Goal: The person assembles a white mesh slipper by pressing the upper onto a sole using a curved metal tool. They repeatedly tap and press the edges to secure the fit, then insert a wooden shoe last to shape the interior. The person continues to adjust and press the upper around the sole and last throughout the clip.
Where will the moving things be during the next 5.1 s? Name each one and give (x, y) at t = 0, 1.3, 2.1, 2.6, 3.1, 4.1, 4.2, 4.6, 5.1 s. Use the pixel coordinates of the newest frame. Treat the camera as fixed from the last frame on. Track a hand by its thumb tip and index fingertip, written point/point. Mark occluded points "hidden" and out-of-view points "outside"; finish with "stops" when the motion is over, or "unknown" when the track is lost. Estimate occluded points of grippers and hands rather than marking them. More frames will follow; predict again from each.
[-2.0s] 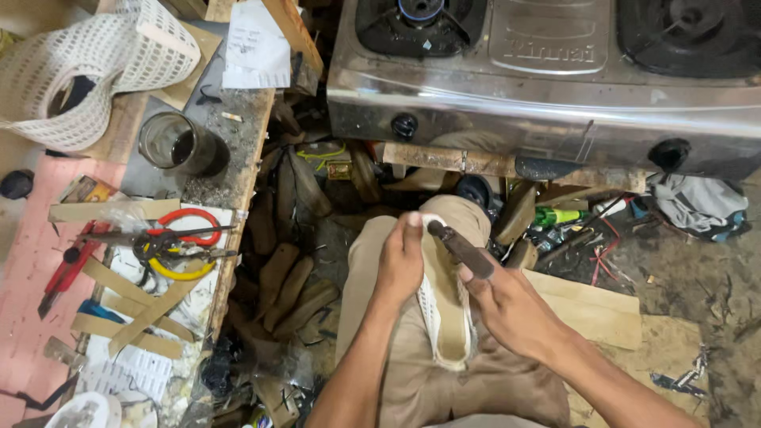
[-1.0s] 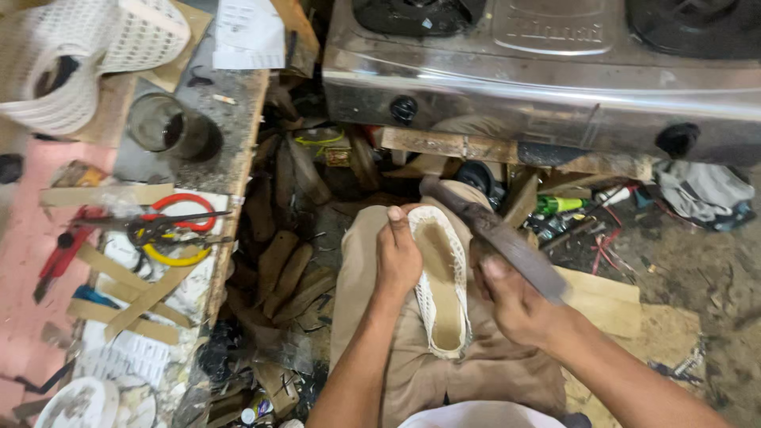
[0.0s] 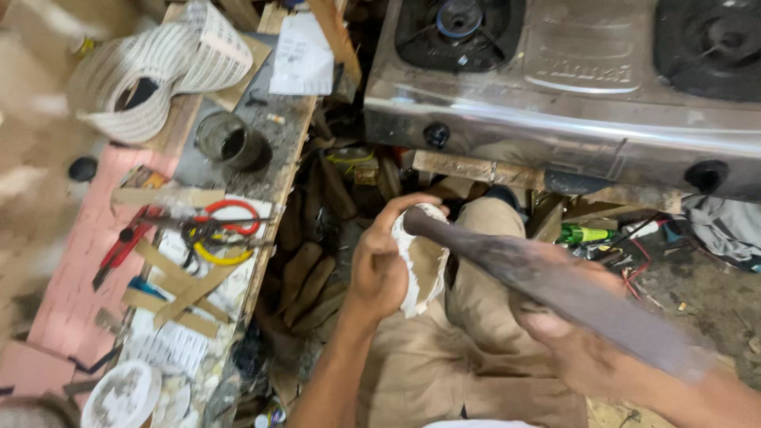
white mesh slipper on a wooden last: (422, 262) (326, 266) (430, 301) (415, 288) (410, 285) (453, 1) (440, 108) (410, 253) (419, 286)
cobbler's hammer with curved metal head: (547, 291) (419, 384) stops
left hand: (399, 236)/(427, 201) (224, 243)/(241, 220) (424, 316)/(421, 253) (431, 314)/(388, 251) (379, 242)/(385, 225) (430, 257)/(431, 238) (421, 236)/(407, 209) (408, 209)/(384, 170) (413, 251)/(410, 209)
right hand: (513, 312)/(489, 256) (421, 388)/(423, 347) (464, 337)/(425, 303) (442, 311)/(427, 259) (449, 274)/(417, 263) (456, 57)/outside (480, 124)/(475, 87) (442, 245)/(431, 192) (437, 230)/(423, 204)

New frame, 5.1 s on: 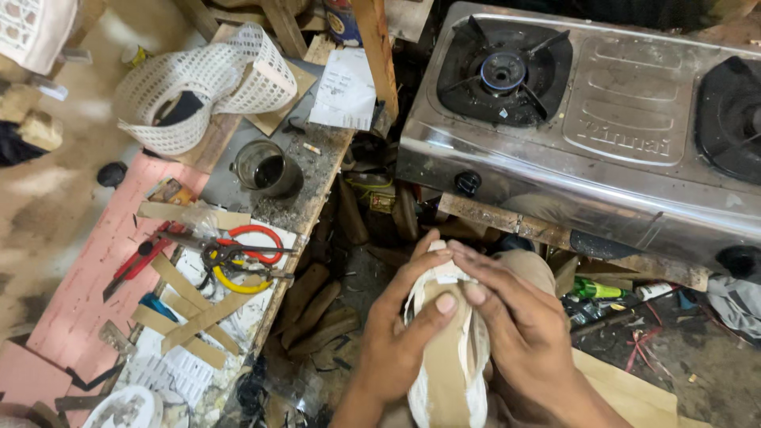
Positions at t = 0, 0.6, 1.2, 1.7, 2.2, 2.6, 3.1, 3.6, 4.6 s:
white mesh slipper on a wooden last: (447, 345) (431, 385) (444, 398) outside (435, 365) (438, 388) outside (475, 423) (582, 155)
left hand: (444, 306)/(444, 261) (431, 372)/(416, 326) (443, 387)/(431, 359) outside/(424, 390) (351, 351)/(394, 328) (393, 352)/(397, 343) (409, 422)/(413, 415) (442, 394)/(440, 398) (374, 263)/(367, 242)
right hand: (472, 288)/(460, 259) (456, 369)/(443, 344) (475, 363)/(454, 339) (476, 418)/(430, 416) (465, 350)/(474, 328) (464, 347)/(432, 321) (494, 421)/(482, 407) (504, 394)/(502, 409) (555, 245)/(593, 197)

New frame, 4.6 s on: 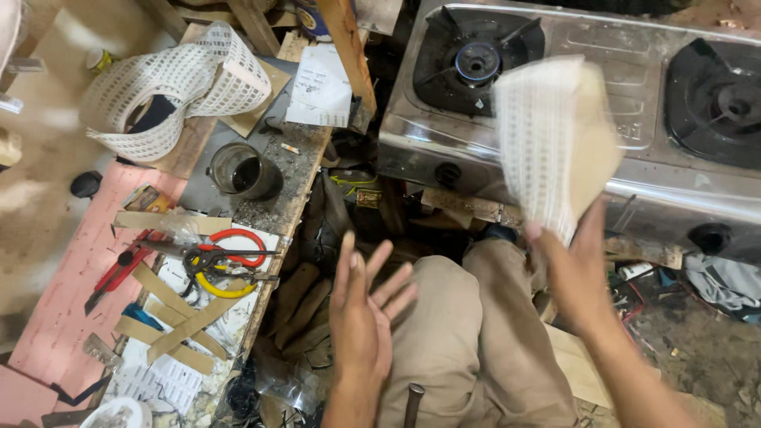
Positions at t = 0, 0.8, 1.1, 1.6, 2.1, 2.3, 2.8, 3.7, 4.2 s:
white mesh slipper on a wooden last: (554, 143) (430, 318) (436, 346) (424, 360) (423, 373) (434, 381) (435, 383) (431, 378) (425, 384)
left hand: (355, 260)/(350, 239) (401, 257)/(385, 228) (436, 313)/(413, 265) (429, 345)/(417, 305) (417, 359)/(413, 335) (425, 363)/(421, 363) (430, 359)/(412, 340) (421, 358)/(420, 332) (414, 356)/(405, 321)
right hand: (532, 232)/(567, 183) (476, 326)/(435, 311) (448, 338)/(442, 281) (445, 332)/(426, 302) (438, 359)/(421, 330) (437, 335)/(424, 330) (441, 343)/(423, 320) (440, 338)/(433, 331) (407, 346)/(403, 318)

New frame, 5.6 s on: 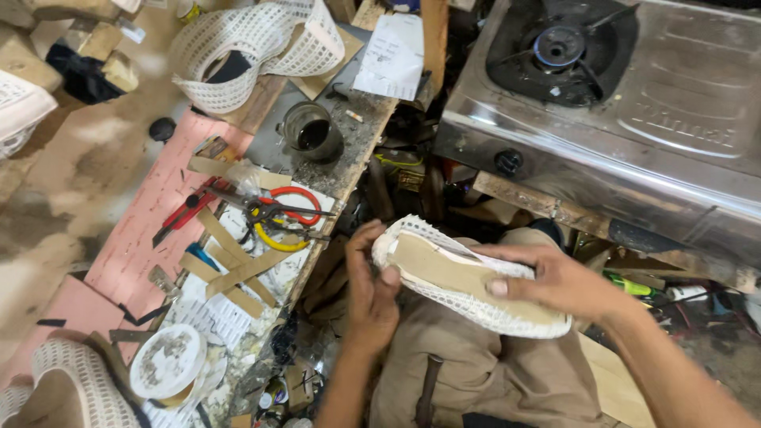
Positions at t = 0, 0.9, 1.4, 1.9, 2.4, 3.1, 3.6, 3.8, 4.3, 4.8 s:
white mesh slipper on a wooden last: (470, 279) (447, 272) (437, 286) (425, 290) (418, 312) (409, 311) (429, 312) (441, 327) (424, 297) (426, 297)
dark metal lasting pincers: (274, 216) (274, 216) (274, 216) (274, 216) (274, 216) (284, 185) (486, 303) (474, 337) (474, 337) (461, 327)
left hand: (402, 260)/(382, 220) (416, 292)/(404, 277) (425, 295)/(396, 253) (412, 283)/(367, 245) (402, 307)/(334, 272) (374, 297)/(331, 280) (407, 319)/(357, 298) (413, 388)/(371, 340) (401, 311)/(367, 292) (423, 318)/(396, 289)
right hand: (490, 292)/(478, 255) (446, 303)/(446, 289) (441, 302)/(455, 233) (432, 313)/(447, 269) (395, 256)/(385, 223) (297, 195)/(305, 182) (477, 327)/(491, 273) (469, 354)/(458, 295) (461, 350)/(461, 318) (491, 367)/(466, 297)

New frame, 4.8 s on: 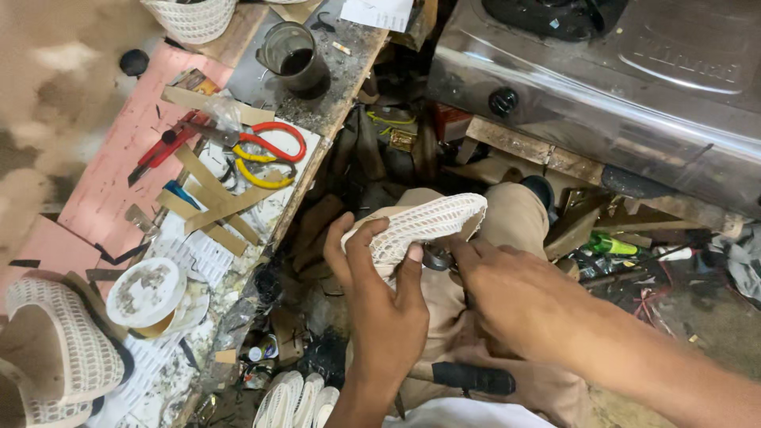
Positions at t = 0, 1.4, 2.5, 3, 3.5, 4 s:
dark metal lasting pincers: (449, 262) (407, 264) (443, 356) stops
left hand: (411, 253)/(383, 224) (400, 273)/(394, 227) (382, 231)/(342, 193) (400, 189)/(366, 160) (419, 193)/(378, 157) (411, 176)/(380, 147)
right hand: (478, 304)/(455, 236) (405, 302)/(402, 262) (427, 226)/(417, 208) (419, 236)/(424, 180) (424, 238)/(432, 176) (421, 256)/(428, 201)

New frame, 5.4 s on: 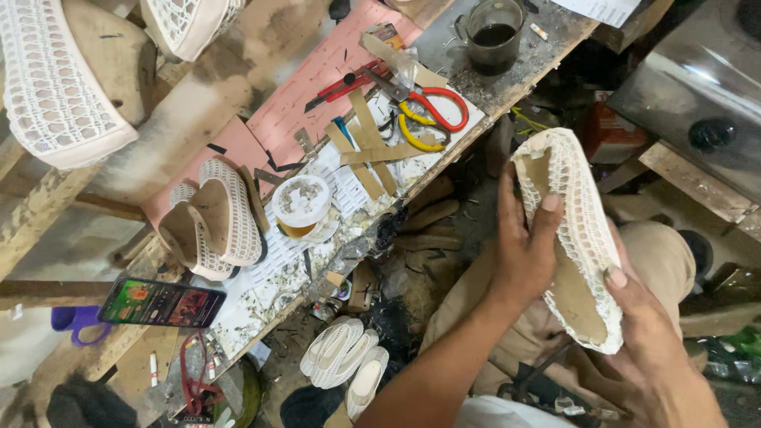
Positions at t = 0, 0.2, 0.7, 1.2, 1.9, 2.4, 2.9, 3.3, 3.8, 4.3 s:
white mesh slipper on a wooden last: (568, 240) (588, 218) (592, 225) outside (613, 248) (607, 243) (591, 234) (600, 237) (599, 238) (648, 261)
cobbler's hammer with curved metal head: (518, 376) (518, 376) (518, 376) (518, 376) (518, 376) (518, 376) (518, 376) (518, 376) (518, 376) (516, 358)
left hand: (551, 200)/(520, 161) (557, 187)/(547, 176) (538, 183)/(557, 184) (562, 224)/(573, 220) (601, 269)/(591, 197) (586, 228)/(586, 203) (574, 224)/(570, 191) (588, 235)/(583, 191) (608, 259)/(591, 196) (608, 261)/(589, 206)
right hand: (608, 271)/(595, 226) (572, 292)/(631, 223) (584, 285)/(694, 227) outside (612, 293)/(640, 232) (592, 276)/(624, 227) (582, 266)/(611, 217) (588, 271)/(616, 223) (591, 274)/(616, 228) (531, 366)/(547, 341)

